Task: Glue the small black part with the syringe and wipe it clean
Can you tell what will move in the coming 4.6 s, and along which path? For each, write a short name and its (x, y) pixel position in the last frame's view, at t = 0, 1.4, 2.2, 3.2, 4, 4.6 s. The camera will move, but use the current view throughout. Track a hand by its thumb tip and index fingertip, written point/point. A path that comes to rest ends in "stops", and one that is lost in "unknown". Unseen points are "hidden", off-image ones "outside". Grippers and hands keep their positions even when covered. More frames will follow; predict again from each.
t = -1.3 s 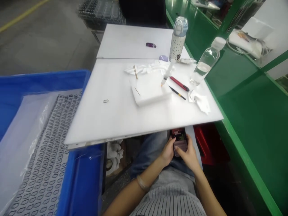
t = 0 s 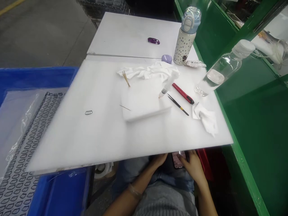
right hand: (180, 154)/(182, 147) (185, 153)/(186, 154) (185, 156)/(187, 153) (185, 155)/(187, 152) (186, 150)/(185, 149) (186, 147)/(184, 147)

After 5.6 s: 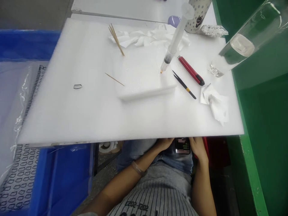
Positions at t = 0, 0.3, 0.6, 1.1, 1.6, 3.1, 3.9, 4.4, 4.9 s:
left hand: (176, 132)/(177, 127) (177, 134)/(178, 128) (183, 148)/(182, 134) (179, 139)/(179, 134) (176, 132)/(177, 128) (175, 133)/(176, 127) (176, 133)/(178, 126) (180, 138)/(180, 130) (177, 135)/(178, 130)
right hand: (189, 132)/(187, 126) (188, 132)/(186, 127) (189, 132)/(185, 129) (189, 132)/(185, 130) (187, 137)/(187, 132) (188, 136)/(187, 131) (186, 136)/(186, 127) (186, 135)/(188, 125) (187, 137)/(183, 135)

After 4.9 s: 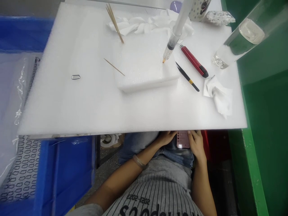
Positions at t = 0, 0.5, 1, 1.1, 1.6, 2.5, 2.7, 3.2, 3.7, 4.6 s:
smartphone: (183, 139) (183, 139) (183, 139) (183, 139) (184, 138) (171, 139) (171, 139) (173, 136) stops
left hand: (179, 129)/(179, 124) (177, 127)/(178, 123) (176, 127)/(178, 124) (176, 127)/(178, 124) (177, 127)/(179, 129) (169, 126)/(174, 128) (170, 125)/(175, 129) (171, 136)/(174, 131) (173, 137)/(176, 133) (172, 139)/(175, 135)
right hand: (188, 131)/(184, 129) (190, 130)/(185, 130) (185, 145)/(193, 130) (187, 144)/(194, 130) (193, 133)/(193, 128) (181, 123)/(173, 121) (179, 123)/(172, 124) (179, 135)/(176, 126) (178, 138)/(178, 126) (179, 139)/(179, 129)

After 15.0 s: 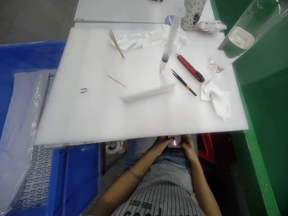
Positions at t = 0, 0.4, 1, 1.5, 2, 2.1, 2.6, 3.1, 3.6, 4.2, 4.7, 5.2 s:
left hand: (175, 139)/(176, 133) (174, 142)/(175, 137) (173, 144)/(176, 139) (173, 145)/(177, 140) (175, 139)/(177, 137) (175, 141)/(177, 137) (175, 144)/(177, 140) (175, 139)/(175, 134) (174, 144)/(175, 140) stops

